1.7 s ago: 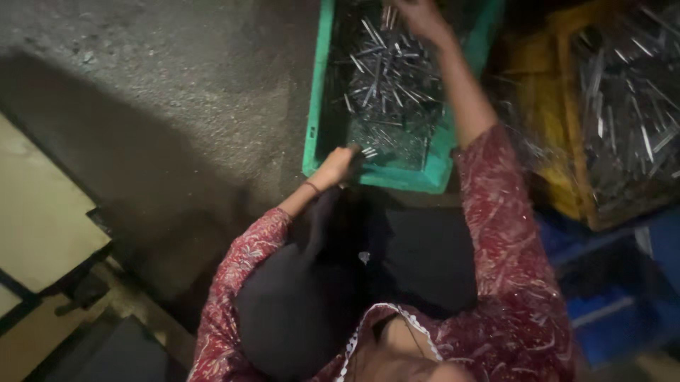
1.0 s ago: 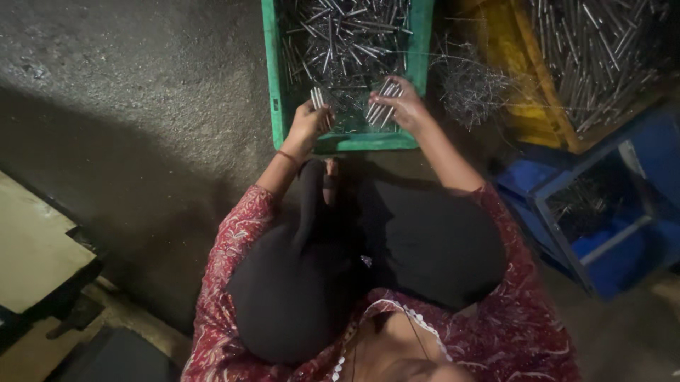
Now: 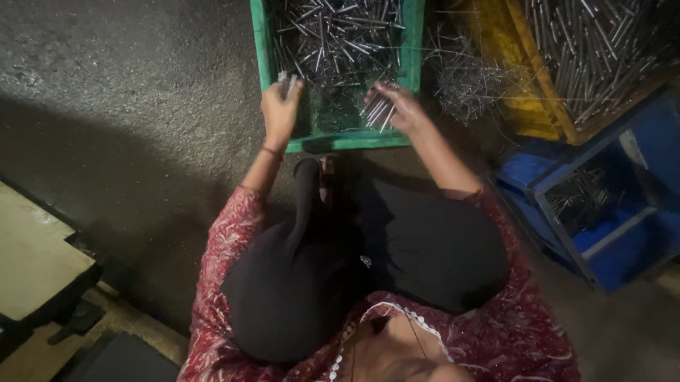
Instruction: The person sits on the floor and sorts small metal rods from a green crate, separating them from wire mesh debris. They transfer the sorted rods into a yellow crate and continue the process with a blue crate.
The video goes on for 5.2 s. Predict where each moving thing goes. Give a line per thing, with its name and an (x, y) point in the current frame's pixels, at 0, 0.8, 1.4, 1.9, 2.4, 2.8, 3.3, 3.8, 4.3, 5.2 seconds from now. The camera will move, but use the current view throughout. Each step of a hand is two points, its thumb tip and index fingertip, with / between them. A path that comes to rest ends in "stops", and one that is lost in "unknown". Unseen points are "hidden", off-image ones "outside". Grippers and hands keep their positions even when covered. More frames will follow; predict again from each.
bundle of metal rods: (287, 85) (311, 121) (310, 122) (314, 123) (314, 118) (308, 109) (311, 111) (298, 119) stops
handful of metal rods: hidden hidden hidden hidden (377, 1) (359, 119) hidden hidden hidden hidden
left hand: (302, 78)/(295, 87) (313, 89)/(319, 101) (336, 120)/(328, 106) (336, 128)/(331, 117) (334, 121)/(329, 107) (332, 113)/(328, 100) (321, 97)/(324, 96) (306, 102)/(307, 99) (301, 106)/(308, 104) (307, 102)/(312, 99)
right hand: (371, 76)/(366, 77) (354, 9)/(359, 7) unknown

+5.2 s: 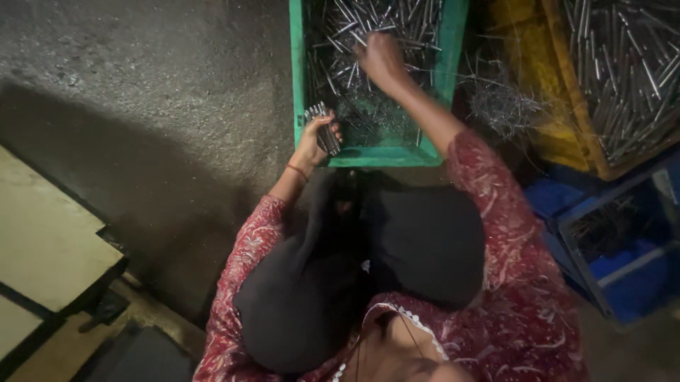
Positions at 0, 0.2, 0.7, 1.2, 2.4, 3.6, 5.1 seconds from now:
bundle of metal rods: (323, 127) (326, 131) (332, 134) (335, 138) (434, 134) hidden hidden
handful of metal rods: hidden hidden (328, 33) (337, 51) (508, 176) hidden hidden
left hand: (332, 109)/(337, 106) (335, 111)/(340, 108) (342, 118)/(345, 117) (344, 122)/(347, 120) (447, 135)/(437, 133) (326, 52)/(326, 38) (319, 75)/(328, 76)
right hand: (343, 41)/(361, 47) (339, 38)/(357, 42) (326, 45)/(334, 37) (334, 66)/(341, 57) (507, 167)/(506, 170) (332, 91)/(340, 59) (377, 6)/outside

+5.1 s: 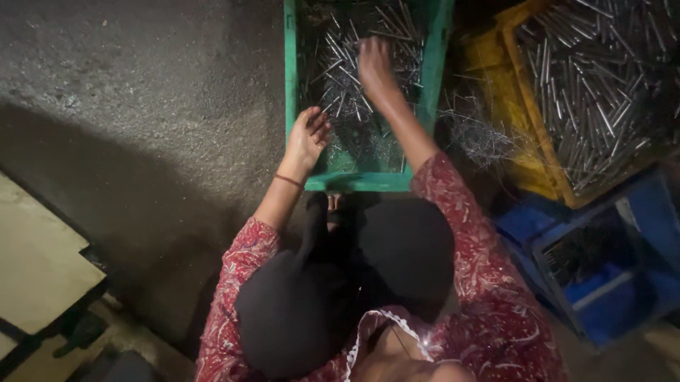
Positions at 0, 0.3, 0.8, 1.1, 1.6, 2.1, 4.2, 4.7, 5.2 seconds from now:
bundle of metal rods: hidden (419, 49) (371, 144) (367, 152) (348, 138) (334, 147) (330, 151) (328, 141) (323, 138)
handful of metal rods: hidden hidden hidden hidden hidden hidden hidden (416, 56) (373, 140)
left hand: (310, 103)/(319, 104) (315, 100)/(325, 102) (332, 100)/(341, 104) (340, 107)/(348, 106) (335, 107)/(354, 119) (322, 108)/(346, 122) (347, 148)/(347, 149) (345, 138)/(346, 136) (339, 130)/(342, 125)
right hand: (365, 44)/(363, 20) (416, 30)/(412, 21) (354, 144)/(351, 130) (350, 160)/(347, 148) (350, 142)/(347, 133) (395, 129)/(389, 124) unknown

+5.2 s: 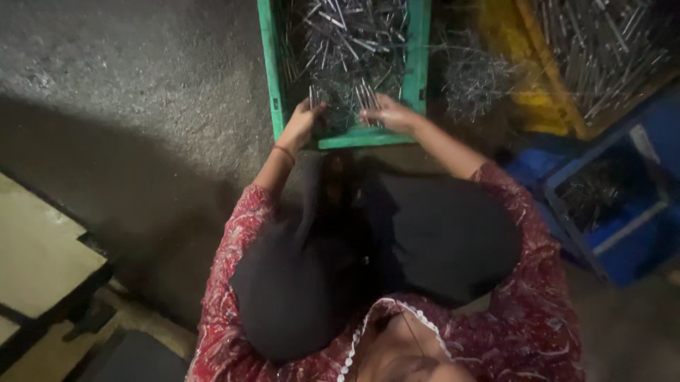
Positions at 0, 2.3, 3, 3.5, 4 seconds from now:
handful of metal rods: hidden (399, 8) (365, 110) (340, 92) hidden
left hand: (331, 94)/(334, 89) (330, 103)/(329, 103) (327, 92)/(324, 90) (326, 84)/(337, 88) (342, 103)/(343, 99)
right hand: (352, 115)/(361, 99) outside (351, 115)/(345, 110) (337, 107)/(340, 102) (348, 16)/(349, 19)

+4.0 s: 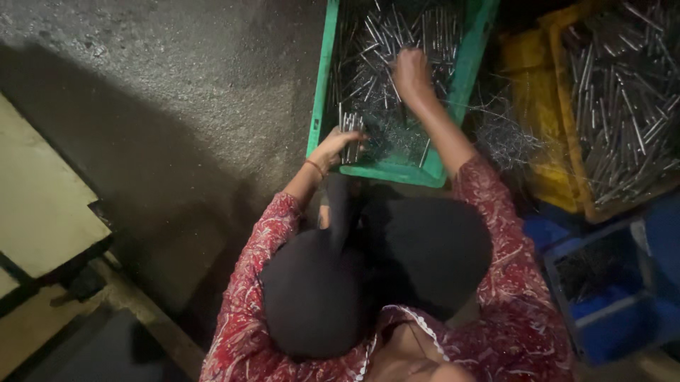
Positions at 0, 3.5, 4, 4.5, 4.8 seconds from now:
bundle of metal rods: (351, 134) (350, 147) (336, 133) (324, 121) (350, 99)
handful of metal rods: hidden hidden (390, 141) (379, 138) (443, 150)
left hand: (368, 130)/(369, 126) (367, 146)/(368, 144) (353, 127)/(356, 127) (342, 115)/(343, 116) (356, 123)/(351, 121)

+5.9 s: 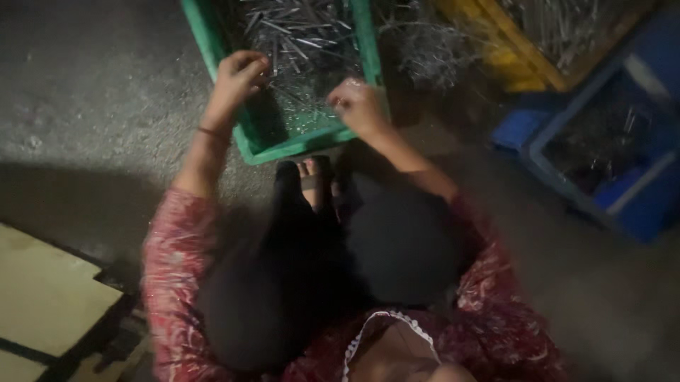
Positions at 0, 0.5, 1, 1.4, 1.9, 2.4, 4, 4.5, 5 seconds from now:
bundle of metal rods: hidden hidden hidden hidden (307, 96) (285, 113) (285, 124) (283, 118) (294, 110)
handful of metal rods: hidden hidden hidden hidden hidden hidden hidden (349, 45) (343, 108)
left hand: (261, 62)/(266, 60) (282, 86)/(291, 82) (294, 92)/(302, 92) (306, 79)/(314, 78) (289, 64)/(306, 62) (278, 86)/(287, 94) (291, 100)/(292, 119) (288, 96)/(290, 115) (299, 90)/(307, 90)
right hand: (349, 103)/(341, 97) (330, 38)/(343, 24) (327, 34)/(336, 16) (326, 35)/(330, 19) (309, 98)/(313, 97) (320, 23)/(319, 12) unknown

